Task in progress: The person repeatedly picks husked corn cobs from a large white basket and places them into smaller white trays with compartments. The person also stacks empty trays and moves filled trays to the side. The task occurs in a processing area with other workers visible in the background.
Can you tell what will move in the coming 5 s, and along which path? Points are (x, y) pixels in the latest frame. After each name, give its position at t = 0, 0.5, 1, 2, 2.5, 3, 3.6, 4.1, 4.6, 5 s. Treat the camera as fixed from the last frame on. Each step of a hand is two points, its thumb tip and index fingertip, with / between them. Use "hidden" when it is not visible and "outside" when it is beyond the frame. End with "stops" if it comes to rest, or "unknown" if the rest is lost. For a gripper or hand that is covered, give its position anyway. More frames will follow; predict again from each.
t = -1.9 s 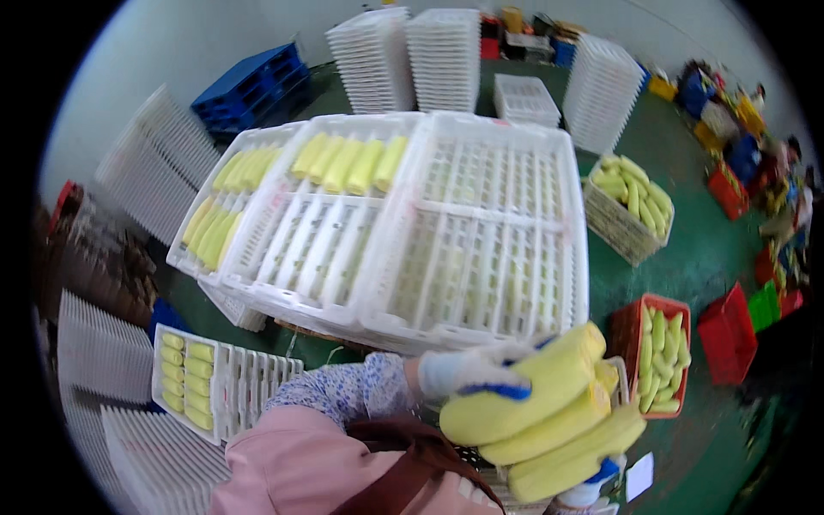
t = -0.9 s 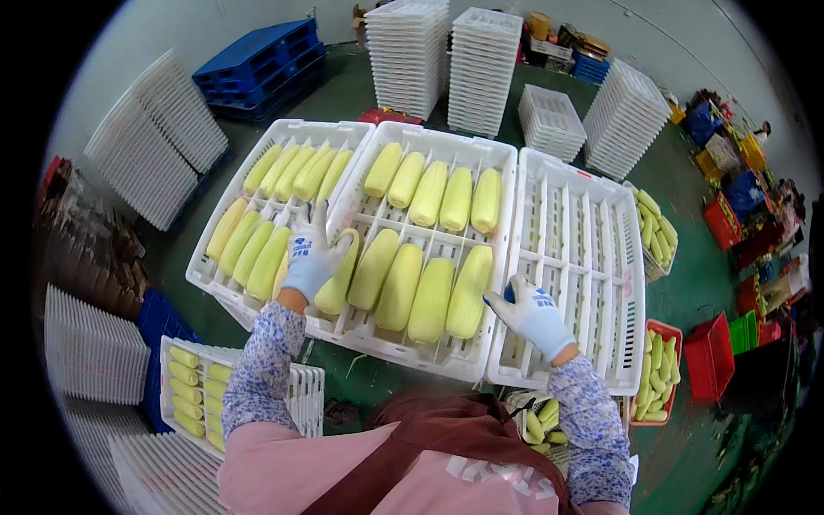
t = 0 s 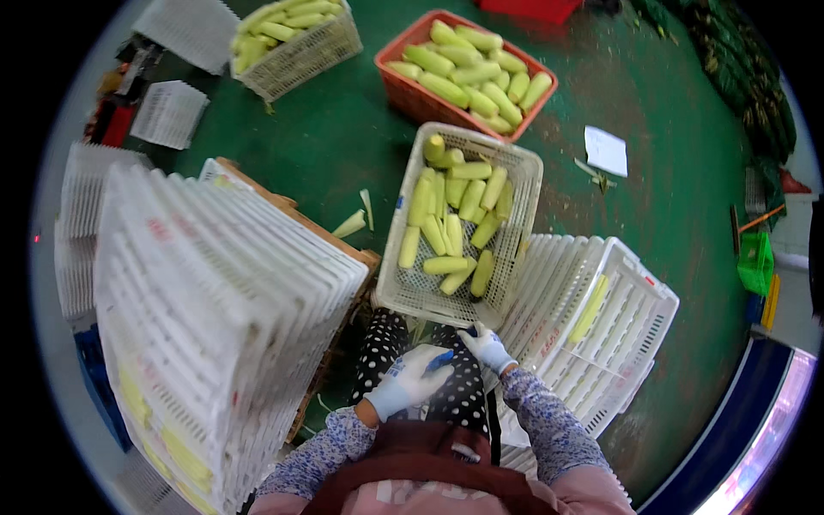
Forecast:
yellow-green corn cob: (445, 265) (459, 254) (446, 235) (426, 229) (416, 210) hidden hidden hidden hidden hidden
pale green corn cob: (458, 277) (458, 277) (468, 278) (433, 259) (428, 236) (407, 240) (406, 252) (408, 257) (378, 320) (239, 442)
cream yellow corn cob: (453, 234) (453, 234) (453, 234) (463, 248) (411, 253) (385, 245) (379, 256) (379, 270) (418, 326) (351, 368)
thick green corn cob: (472, 200) (472, 200) (472, 200) (472, 200) (472, 200) (472, 200) (449, 191) (431, 223) (493, 294) (314, 410)
slender green corn cob: (434, 234) (434, 234) (434, 234) (434, 234) (434, 234) (434, 234) (434, 234) (441, 230) (531, 342) (477, 441)
left hand: (448, 372)/(446, 354) (435, 283)/(434, 279) (432, 263)/(435, 267) (407, 245)/(431, 252) (430, 233)/(422, 223) (400, 233)/(408, 231) (384, 232)/(403, 242) (391, 241)/(407, 250) (378, 295)/(419, 285) (221, 401)/(267, 358)
right hand: (459, 333)/(470, 332) (463, 257)/(462, 266) (459, 274)/(477, 282) (458, 250)/(468, 231) (443, 263)/(436, 254) (460, 255)/(474, 263) (442, 238)/(448, 228) (424, 263)/(438, 252) (498, 360)/(498, 334) (464, 431)/(454, 350)

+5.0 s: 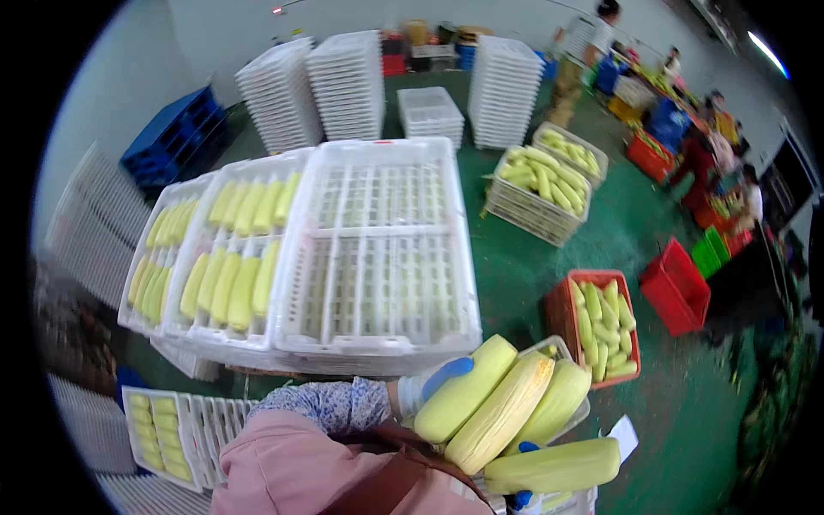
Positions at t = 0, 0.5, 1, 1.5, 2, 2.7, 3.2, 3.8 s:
pale green corn cob: (466, 388) (344, 195) (331, 180) (335, 178) hidden hidden hidden hidden
cream yellow corn cob: (500, 409) (394, 209) (381, 196) (381, 196) hidden hidden hidden hidden
thick green corn cob: (554, 403) (424, 191) (407, 193) (407, 193) hidden hidden hidden hidden
slender green corn cob: (551, 466) (420, 191) (415, 175) (436, 189) hidden hidden hidden hidden
bunch of pale green corn cobs: hidden hidden hidden hidden hidden (550, 404) (529, 409) (495, 388)
left hand: (468, 362)/(499, 372) (350, 179)/(373, 185) (340, 173)/(324, 160) (422, 270)/(425, 237) (524, 468)/(529, 460) (475, 411)/(472, 414) (492, 397)/(489, 401) (499, 386)/(495, 390)
right hand: (532, 468)/(538, 439) (428, 237)/(425, 214) (432, 195)/(464, 194) (556, 319)/(552, 322) (472, 474)/(475, 466) (541, 410)/(549, 420) (535, 403)/(532, 409) (522, 384)/(525, 394)

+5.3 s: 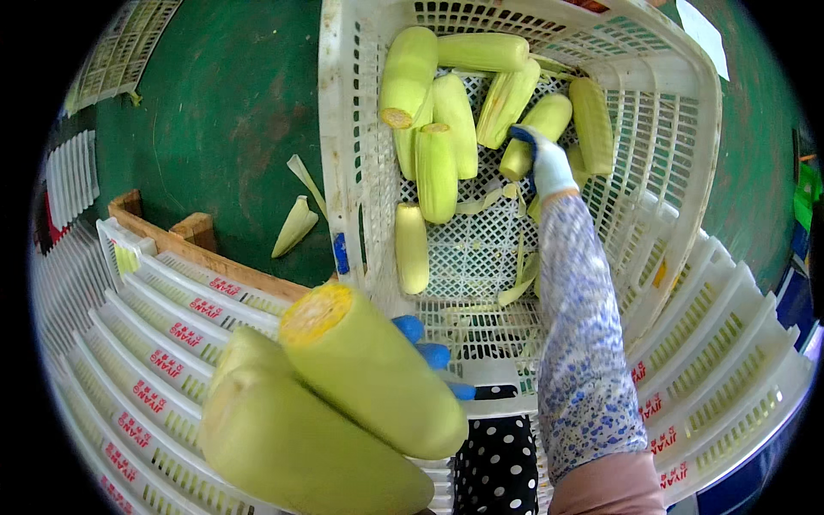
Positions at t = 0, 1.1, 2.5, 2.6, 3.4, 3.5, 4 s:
bunch of pale green corn cobs: (335, 399) (353, 390) hidden hidden hidden hidden hidden
pair of green corn cobs: (530, 126) (483, 134) hidden hidden hidden hidden hidden
left hand: (286, 410)/(314, 348) (351, 388)/(367, 342) unknown
right hand: (514, 141)/(518, 130) (478, 171)/(483, 155) unknown

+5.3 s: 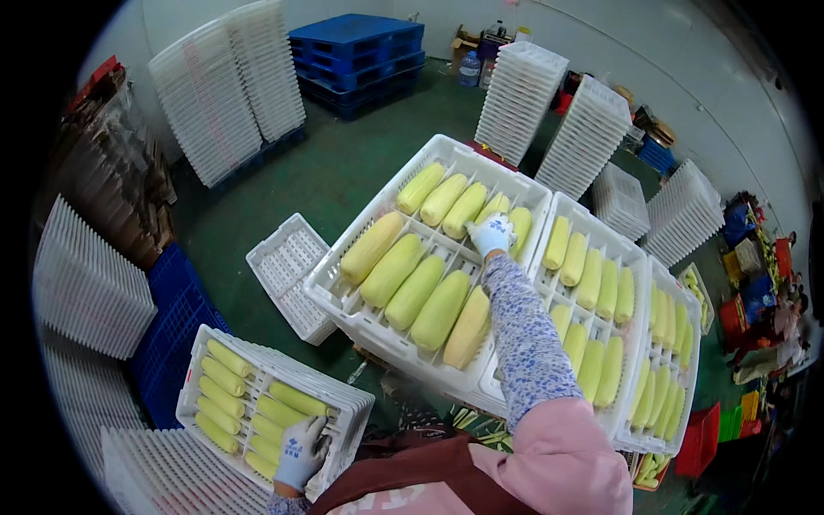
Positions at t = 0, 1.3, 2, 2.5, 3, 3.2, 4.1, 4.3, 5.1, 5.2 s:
strip of corn husk: hidden hidden (403, 285) (335, 365) (328, 362) (328, 362) hidden hidden hidden hidden
white slotted compartment tray: (294, 268) (294, 268) (294, 268) (294, 268) (294, 268) (291, 278) (270, 237) (248, 251) (401, 282) (447, 327)
white slotted compartment tray: hidden hidden hidden hidden hidden hidden (291, 251) (264, 256) (432, 400) (449, 429)
white slotted compartment tray: hidden hidden hidden hidden hidden hidden (308, 266) (289, 263) (433, 405) (446, 428)
left hand: (329, 440)/(323, 422) (323, 327)/(324, 317) (372, 305)/(375, 295) (310, 356)/(311, 354) (264, 351)/(259, 339) (264, 356)/(261, 346) (277, 268)/(269, 269) (246, 276)/(245, 287) (359, 411)/(349, 379) (380, 423)/(378, 398)
right hand: (474, 222)/(492, 219) (395, 277)/(419, 273) (388, 267)/(383, 272) (287, 333)/(289, 326) (353, 329)/(350, 339) (354, 318)/(347, 321) (308, 262)/(306, 269) (266, 251)/(274, 263) (414, 403)/(401, 395) (427, 434)/(419, 417)

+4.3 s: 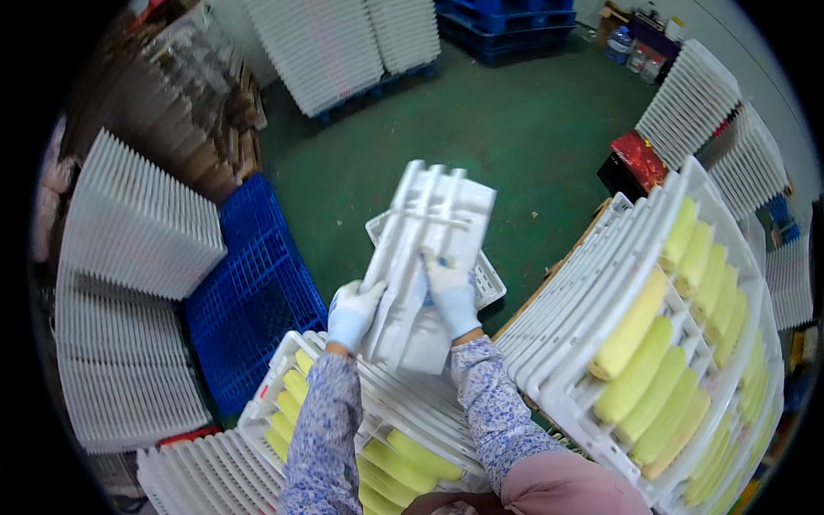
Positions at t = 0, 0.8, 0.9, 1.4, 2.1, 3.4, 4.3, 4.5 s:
white slotted compartment tray: (397, 251) hidden (738, 491) (733, 471) (747, 444) hidden (697, 337) (681, 338)
white slotted compartment tray: (420, 260) outside outside outside outside (763, 445) stops
white slotted compartment tray: (451, 268) (627, 479) (613, 496) outside (626, 495) (738, 402) stops
left hand: (383, 285)/(374, 293) outside outside unknown
right hand: (426, 254)/(431, 269) outside outside outside (734, 491)/(739, 471) unknown

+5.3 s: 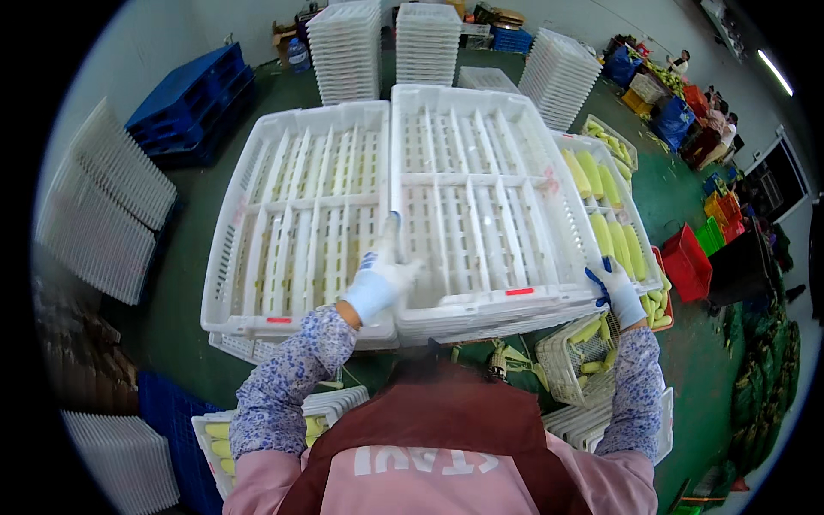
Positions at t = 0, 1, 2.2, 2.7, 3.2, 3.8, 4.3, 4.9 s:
white slotted compartment tray: (479, 193) (633, 218) (646, 223) (654, 234) (672, 253) hidden hidden hidden
short green corn cob: hidden hidden hidden hidden (676, 333) (615, 328) (615, 330) (592, 332)
pale green corn cob: hidden hidden hidden hidden (588, 337) (588, 337) (588, 337) (569, 351)
left hand: (409, 261)/(389, 219) (612, 279)/(618, 257) (599, 301)/(602, 284) (589, 291)/(589, 274) (656, 348)/(662, 336) (586, 346)/(581, 346) (594, 341)/(585, 347) (592, 317)/(593, 327)
right hand: (590, 269)/(595, 261) (658, 269)/(656, 262) (655, 266)/(652, 261) (664, 276)/(653, 281) (590, 408)/(589, 406) (576, 336)/(579, 345) (589, 335)/(594, 342) (600, 332)/(599, 334)

